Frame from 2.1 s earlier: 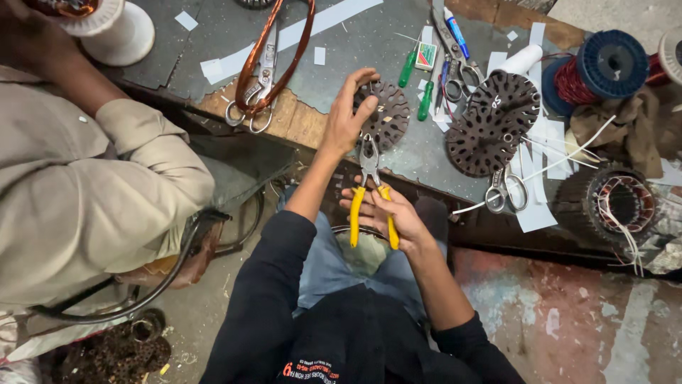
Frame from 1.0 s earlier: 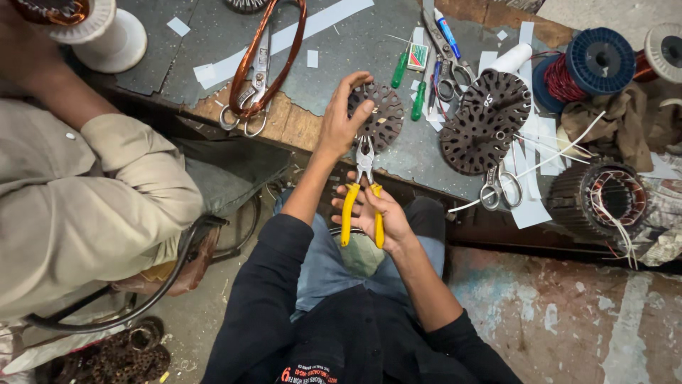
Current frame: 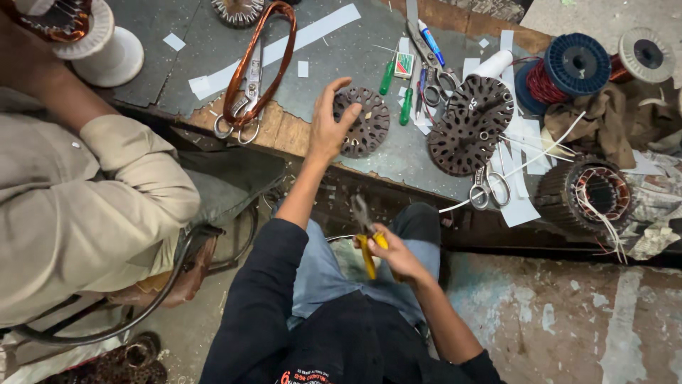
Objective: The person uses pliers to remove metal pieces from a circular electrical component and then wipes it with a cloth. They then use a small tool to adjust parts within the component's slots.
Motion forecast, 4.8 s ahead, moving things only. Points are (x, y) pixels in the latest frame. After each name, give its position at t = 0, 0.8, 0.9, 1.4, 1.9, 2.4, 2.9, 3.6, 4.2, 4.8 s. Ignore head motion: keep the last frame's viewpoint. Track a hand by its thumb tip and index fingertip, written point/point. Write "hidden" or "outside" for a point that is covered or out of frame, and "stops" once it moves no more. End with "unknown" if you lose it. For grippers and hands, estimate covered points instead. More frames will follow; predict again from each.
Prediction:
yellow-handled pliers: (368, 233) (363, 188) (361, 187) (354, 224) (365, 198) (360, 189) (363, 232) (358, 190) (371, 245) (403, 243)
right hand: (367, 241)/(362, 229) (365, 193)/(352, 185) (361, 195)/(352, 187) (356, 244)/(353, 231) (369, 208)/(351, 195) (356, 195)/(346, 189) (361, 247)/(359, 237) (356, 193)/(341, 182) (366, 253)/(365, 241) (396, 258)/(393, 236)

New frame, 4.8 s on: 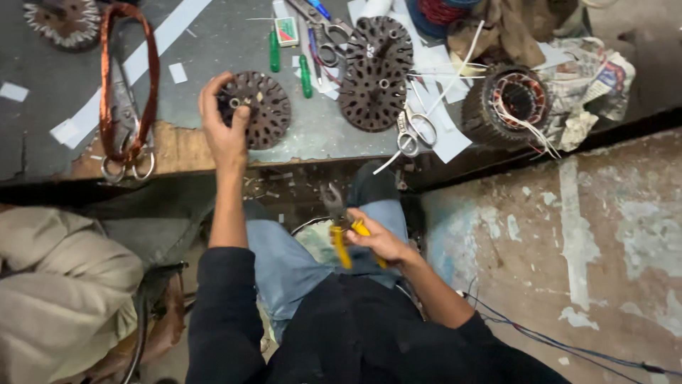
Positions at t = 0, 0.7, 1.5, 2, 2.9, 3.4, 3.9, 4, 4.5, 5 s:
yellow-handled pliers: (342, 222) (443, 67) (432, 77) stops
round slotted stator with shaft: (254, 109) (260, 111) (253, 111) (252, 99) (208, 197) (234, 203) (248, 169) (258, 166) (264, 162) (251, 159)
brown cloth: (506, 30) (506, 30) (498, 28) (433, 57) (274, 130) (264, 114) (312, 142) (310, 146) (299, 151) (296, 168)
left hand: (248, 109)/(228, 80) (263, 107)/(237, 83) (270, 113)/(216, 79) (292, 127)/(211, 71) (246, 209)/(167, 184) (266, 215)/(199, 187) (242, 183)/(229, 143) (248, 176)/(242, 135) (239, 164)/(265, 139) (225, 166)/(249, 135)
right hand: (349, 234)/(342, 212) (439, 94)/(456, 57) (479, 21)/outside unknown

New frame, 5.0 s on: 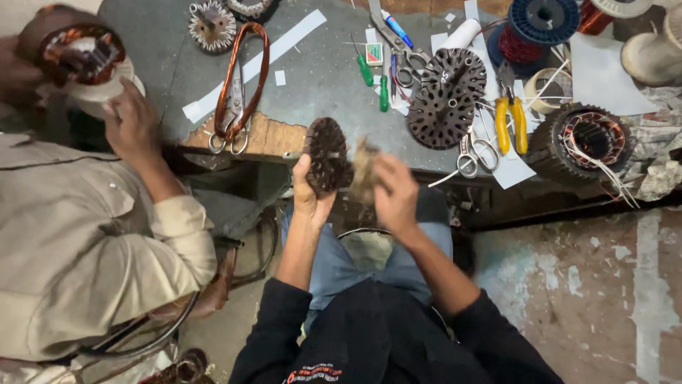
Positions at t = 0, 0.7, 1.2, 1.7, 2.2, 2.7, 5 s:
round slotted stator with shaft: (325, 156) (331, 158) (349, 195) (320, 184) (295, 190) (301, 183) (528, 12)
brown cloth: (363, 169) (339, 184) (366, 163) (334, 188) (330, 169) (328, 198) (546, 45)
left hand: (304, 157)/(327, 136) (312, 157)/(341, 142) (323, 173)/(357, 162) (312, 183)/(313, 158) (265, 176)/(299, 155) (273, 175)/(310, 156) (425, 140)/(420, 123)
right hand: (379, 186)/(370, 163) (355, 199)/(345, 184) (362, 160)/(357, 151) (342, 178)/(343, 166) (357, 175)/(339, 156) (342, 217)/(332, 201) outside

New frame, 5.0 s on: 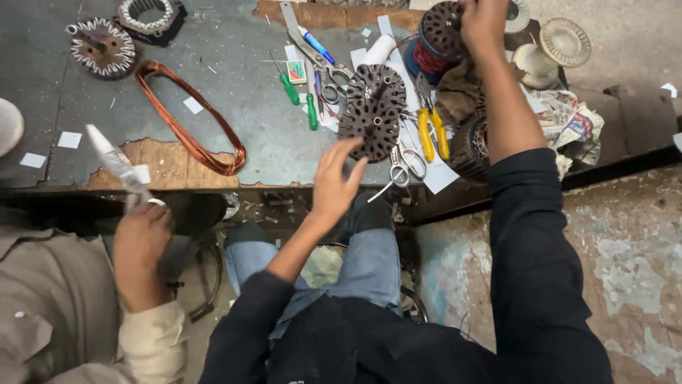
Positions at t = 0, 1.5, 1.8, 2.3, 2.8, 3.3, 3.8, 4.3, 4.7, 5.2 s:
round slotted stator with white inserts: (367, 133) (295, 147) (300, 142) (295, 142) (295, 139) (295, 139) (295, 139) (295, 139) (295, 139) (293, 146)
left hand: (363, 164)/(357, 146) (271, 137)/(276, 126) (273, 137)/(277, 129) (274, 136)/(276, 129) (271, 133)/(270, 123) (239, 114)/(233, 103) (366, 225)/(374, 215) (467, 230)/(470, 217) (328, 183)/(333, 179) (273, 143)/(277, 129)
right hand: outside (306, 131)/(316, 87) (330, 108)/(326, 98) (344, 121)/(345, 119) (421, 118)/(429, 120) (502, 206)/(507, 205) (456, 223)/(459, 212) (491, 257)/(473, 229) (421, 168)/(423, 159) (419, 131)/(424, 130)

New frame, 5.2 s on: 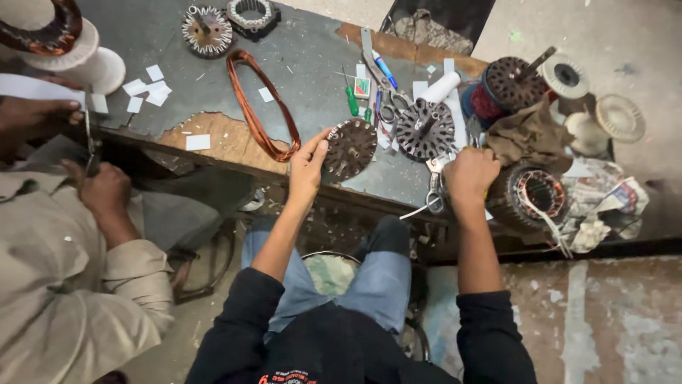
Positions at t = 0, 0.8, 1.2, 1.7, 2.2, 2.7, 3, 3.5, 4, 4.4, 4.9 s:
round slotted stator with white inserts: (348, 149) (346, 148) (347, 149) (351, 143) (353, 140) (348, 137) (346, 137) (348, 140) (350, 137) (352, 136) (350, 141)
small black-handled screwdriver: hidden hidden (447, 168) (368, 149) (355, 142) (355, 129) (359, 129) (372, 148) (368, 149) (358, 147) (371, 168)
right hand: (458, 161)/(463, 162) (466, 154)/(473, 155) (477, 175)/(482, 174) (365, 154)/(365, 139) (356, 153)/(352, 135) (366, 141)/(356, 129) (371, 137)/(362, 127) (375, 152)/(374, 142) (367, 152)/(367, 143) (359, 152)/(359, 141) (372, 171)/(371, 160)

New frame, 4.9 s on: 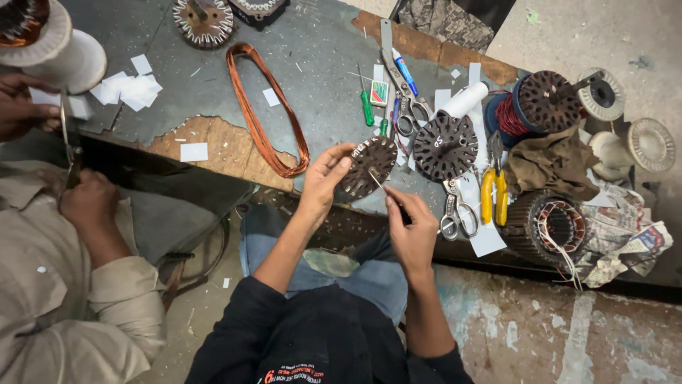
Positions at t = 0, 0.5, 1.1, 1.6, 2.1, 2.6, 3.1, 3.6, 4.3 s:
round slotted stator with white inserts: (368, 167) (368, 167) (369, 167) (387, 198) (384, 208) (388, 209) (395, 210) (399, 216) (393, 220)
small black-handled screwdriver: (388, 195) (389, 204) (402, 235) (406, 242) (391, 255) (385, 264) (389, 273) (390, 265) (375, 273)
left hand: (346, 161)/(351, 144) (344, 162)/(352, 151) (360, 175)/(358, 155) (379, 225)/(395, 202) (376, 237)/(390, 222) (383, 246)/(383, 210) (409, 208)/(409, 192) (408, 211)/(404, 200) (404, 220)/(400, 207)
right hand: (389, 198)/(390, 185) (391, 209)/(392, 198) (400, 242)/(404, 228) (405, 252)/(409, 238) (387, 264)/(392, 248) (386, 275)/(389, 261) (389, 278)/(394, 266) (387, 267)/(393, 256) (373, 279)/(378, 266)

